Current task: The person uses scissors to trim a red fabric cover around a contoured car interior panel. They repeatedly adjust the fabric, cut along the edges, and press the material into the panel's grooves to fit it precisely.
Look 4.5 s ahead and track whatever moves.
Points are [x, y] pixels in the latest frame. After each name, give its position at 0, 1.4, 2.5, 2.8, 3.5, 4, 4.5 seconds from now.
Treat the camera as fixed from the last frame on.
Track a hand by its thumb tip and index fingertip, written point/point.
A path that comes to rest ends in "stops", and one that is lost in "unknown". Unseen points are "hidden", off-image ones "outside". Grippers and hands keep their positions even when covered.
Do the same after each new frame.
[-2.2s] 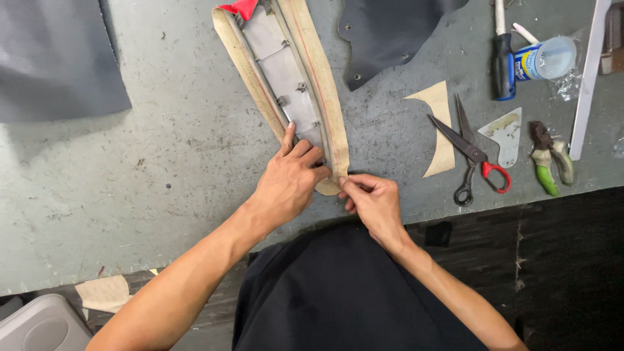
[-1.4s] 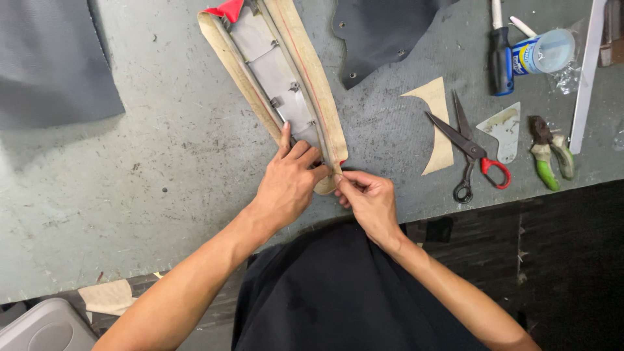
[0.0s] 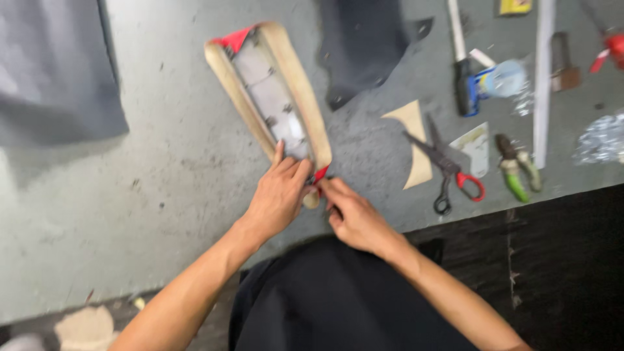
red fabric-covered car panel: [274, 102] [284, 103] [283, 98] [275, 101] [273, 143] [281, 163] [280, 163]
left hand: [313, 191]/[308, 173] [286, 165]/[264, 142] [286, 150]/[287, 150] [288, 156]/[287, 155] [266, 179]/[266, 166] [285, 196]/[285, 191] [292, 197]/[295, 187]
right hand: [336, 214]/[317, 180] [324, 193]/[328, 174] [302, 164]/[293, 144] [302, 170]/[292, 152] [323, 181]/[306, 166] [316, 178]/[311, 165] [312, 173]/[312, 167]

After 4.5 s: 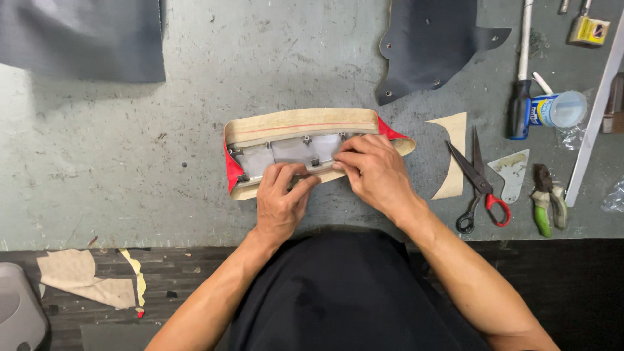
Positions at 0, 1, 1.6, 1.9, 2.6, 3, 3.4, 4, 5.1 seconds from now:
red fabric-covered car panel: [306, 149] [305, 152] [306, 152] [306, 153] [313, 157] [317, 156] [313, 161] stops
scissors with red and black handles: [481, 184] [481, 184] [481, 184] [481, 184] [488, 188] [489, 195] stops
left hand: [310, 186]/[317, 177] [311, 188]/[317, 181] [311, 187]/[316, 178] [313, 186]/[317, 176] [322, 184]/[323, 178] [330, 185]/[331, 178] [342, 183]/[342, 170] [337, 179]/[341, 173] [346, 174]/[340, 176]
right hand: [338, 166]/[338, 159] [337, 167]/[337, 155] [357, 169]/[357, 164] [357, 167]/[357, 162] [463, 169]/[486, 153] [409, 184]/[423, 162] [364, 179]/[365, 173] [365, 179]/[365, 175] [388, 166]/[389, 151]

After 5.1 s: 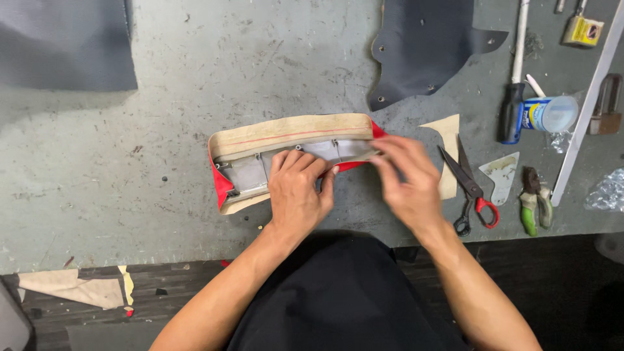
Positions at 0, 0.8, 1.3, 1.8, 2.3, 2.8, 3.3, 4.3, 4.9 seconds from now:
scissors with red and black handles: [470, 186] [460, 195] [385, 232] [376, 233] [382, 211] [386, 170] [383, 160] [377, 177] [374, 176]
left hand: [333, 170]/[327, 172] [327, 180]/[335, 166] [325, 178]/[333, 167] [325, 177]/[331, 165] [325, 167]/[326, 161] [329, 162]/[332, 155] [327, 170]/[336, 158] [273, 186]/[271, 182] [258, 195]/[251, 188]
right hand: [377, 162]/[378, 146] [458, 176]/[459, 161] [366, 178]/[361, 199] [355, 176]/[350, 192] [363, 175]/[359, 192] [347, 158]/[356, 160] [348, 155]/[356, 153] [334, 167]/[336, 154] [333, 166]/[337, 155]

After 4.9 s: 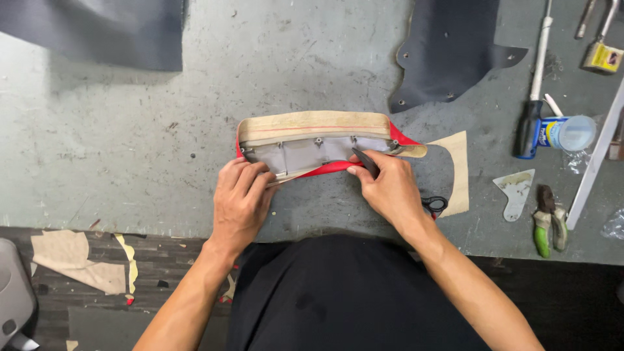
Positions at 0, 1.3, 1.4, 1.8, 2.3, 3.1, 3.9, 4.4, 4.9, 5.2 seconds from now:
scissors with red and black handles: [390, 181] [389, 205] [377, 223] [370, 245] [361, 246] [423, 180] [420, 194] stops
left hand: [277, 187]/[271, 179] [300, 196]/[297, 191] [299, 194]/[296, 189] [298, 198]/[298, 187] [299, 200]/[299, 188] [296, 184]/[294, 184] [298, 180]/[294, 180] [307, 198]/[313, 178] [317, 197]/[325, 170] [318, 196]/[328, 174]
right hand: [351, 168]/[355, 158] [345, 191]/[354, 179] [346, 187]/[339, 204] [330, 196]/[333, 213] [325, 194]/[327, 209] [429, 145]/[419, 154] [325, 190]/[313, 176] [338, 186]/[336, 177] [350, 176]/[341, 169] [368, 184]/[367, 165]

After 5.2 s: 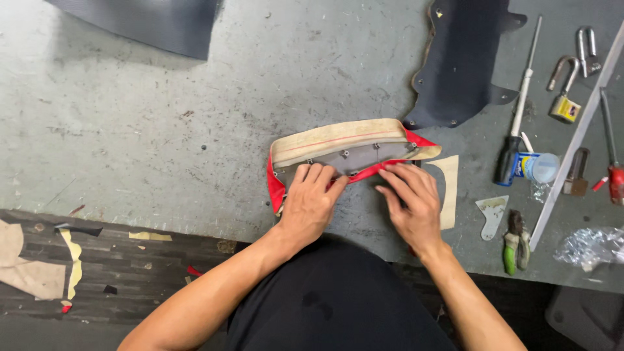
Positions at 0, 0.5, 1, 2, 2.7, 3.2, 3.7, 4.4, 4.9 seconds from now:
red fabric-covered car panel: [341, 156] [341, 152] [341, 154] [357, 113] [375, 144] [377, 155] [321, 179] [324, 175] [328, 163]
left hand: [331, 195]/[344, 174] [339, 194]/[344, 168] [337, 192]/[344, 169] [313, 163]/[324, 156] [324, 172]/[341, 171] [336, 187]/[335, 143] [308, 205]/[313, 175] [314, 195]/[317, 187] [320, 196]/[325, 186]
right hand: [380, 188]/[383, 169] [369, 176]/[363, 165] [368, 174]/[362, 168] [435, 166]/[435, 136] [398, 155]/[391, 152] [390, 164]/[384, 158] [329, 201]/[322, 190] [343, 195]/[344, 187] [408, 185]/[413, 175]

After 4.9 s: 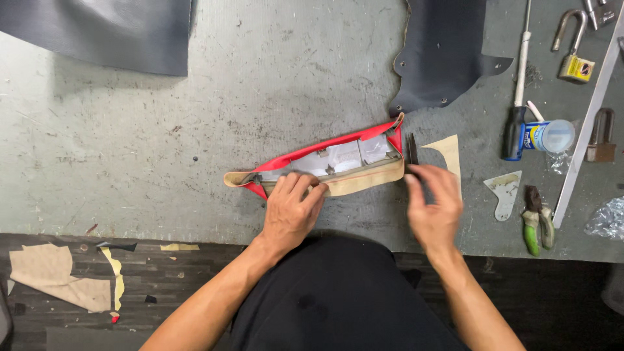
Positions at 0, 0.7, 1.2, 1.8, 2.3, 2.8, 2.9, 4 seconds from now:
red fabric-covered car panel: [327, 164] [340, 167] [334, 167] [332, 166] [334, 173] [341, 161] [339, 160] [343, 165]
scissors with red and black handles: [415, 190] [429, 212] [406, 252] [397, 242] [400, 243] [414, 255] [406, 258] [366, 252]
left hand: [323, 196]/[325, 186] [358, 186]/[363, 177] [356, 190]/[361, 181] [355, 191]/[361, 183] [358, 196]/[365, 184] [330, 196]/[330, 186] [328, 195]/[328, 186] [308, 207]/[306, 199]
right hand: [411, 177]/[414, 166] [426, 200]/[424, 190] [399, 213]/[391, 231] [388, 196]/[384, 215] [392, 204]/[392, 223] [403, 218]/[395, 236] [392, 220]/[386, 239] [346, 209]/[344, 227]

